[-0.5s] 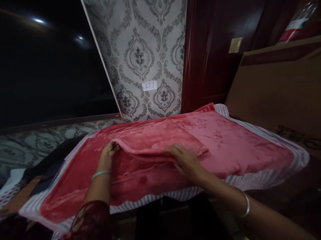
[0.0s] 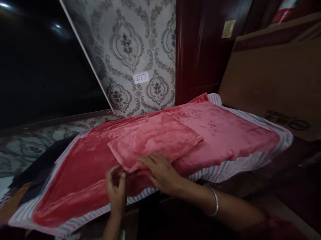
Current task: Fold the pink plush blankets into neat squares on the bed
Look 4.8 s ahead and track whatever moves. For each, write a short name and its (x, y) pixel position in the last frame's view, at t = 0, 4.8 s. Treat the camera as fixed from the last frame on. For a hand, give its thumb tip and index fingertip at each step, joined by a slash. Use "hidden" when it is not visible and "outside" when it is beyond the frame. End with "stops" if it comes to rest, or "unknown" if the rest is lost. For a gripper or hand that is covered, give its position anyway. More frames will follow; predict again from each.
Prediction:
pink plush blanket: (155, 141) (168, 126)
left hand: (125, 170)/(119, 164) (160, 113)/(157, 116)
right hand: (147, 173)/(135, 161) (215, 97)/(214, 97)

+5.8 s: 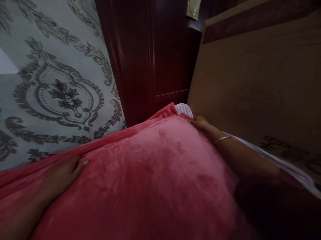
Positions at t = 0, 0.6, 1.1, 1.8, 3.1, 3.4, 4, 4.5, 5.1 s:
pink plush blanket: (110, 190) (114, 181) (126, 173) (115, 166) (114, 196) stops
left hand: (88, 160)/(84, 161) (88, 158)/(84, 162) (140, 194)/(138, 185) outside outside outside (93, 182)/(92, 166) (90, 187)/(91, 169) (93, 183)/(92, 167)
right hand: (188, 122)/(191, 121) (204, 129)/(206, 129) (252, 146)/(250, 147) (267, 155)/(259, 152) (227, 153)/(223, 139) (207, 162)/(201, 149) (156, 144)/(152, 135) (182, 123)/(180, 119) (181, 124)/(179, 121)

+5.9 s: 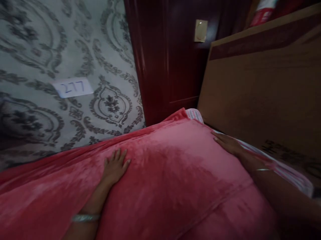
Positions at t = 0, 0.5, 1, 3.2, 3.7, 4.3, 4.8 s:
left hand: (128, 160)/(125, 151) (131, 161)/(127, 151) (70, 180)/(67, 171) (69, 201)/(80, 180) outside/(100, 212) outside/(74, 220) outside
right hand: (214, 138)/(211, 133) (198, 138)/(196, 136) (131, 160)/(132, 151) (174, 160)/(173, 150) (224, 162)/(222, 153) (138, 212)/(137, 191) unknown

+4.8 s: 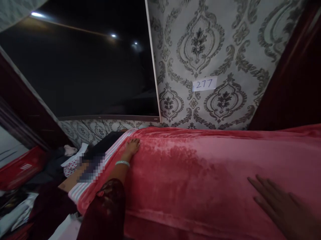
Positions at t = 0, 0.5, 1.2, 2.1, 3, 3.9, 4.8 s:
left hand: (139, 143)/(140, 140) (133, 134)/(133, 134) (156, 143)/(157, 137) (144, 142)/(142, 137) (163, 144)/(162, 139) (184, 160)/(187, 153) (228, 219)/(215, 208)

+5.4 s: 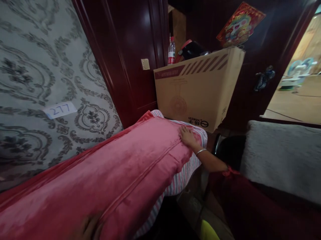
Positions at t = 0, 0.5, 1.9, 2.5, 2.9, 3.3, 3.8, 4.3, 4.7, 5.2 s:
pink plush blanket: (103, 170) (103, 170) (103, 181) (102, 179) (102, 179) (101, 182) (94, 193) (94, 193) (93, 195) (95, 193)
right hand: (181, 135)/(180, 129) (177, 135)/(178, 132) (150, 170)/(148, 170) (134, 189)/(128, 184) (135, 184)/(130, 187) (133, 184)/(134, 188) (125, 208)/(119, 197) (120, 210)/(115, 201) (100, 227)/(96, 235) (94, 235)/outside

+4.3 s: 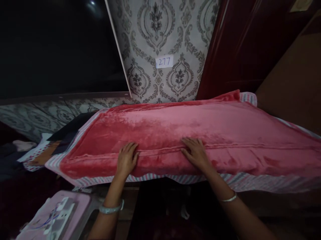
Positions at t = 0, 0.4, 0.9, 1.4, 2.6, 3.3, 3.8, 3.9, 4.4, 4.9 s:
pink plush blanket: (168, 127) (167, 126) (168, 126) (168, 128) (161, 132) (161, 132) (159, 130) (159, 131) (179, 124) (184, 123)
left hand: (138, 151)/(139, 144) (133, 151)/(138, 150) (135, 152)/(141, 149) (126, 154)/(131, 149) (91, 163)/(96, 158) (92, 156)/(92, 150) (77, 151)/(69, 156) (76, 150)/(69, 155) (133, 109)/(131, 110) (162, 142)/(164, 141)
right hand: (180, 147)/(177, 140) (166, 146)/(162, 148) (162, 147)/(158, 148) (153, 146)/(151, 145) (138, 155)/(138, 154) (137, 159)/(134, 159) (136, 157)/(134, 158) (136, 157)/(133, 158) (153, 134)/(152, 129) (169, 126)/(169, 122)

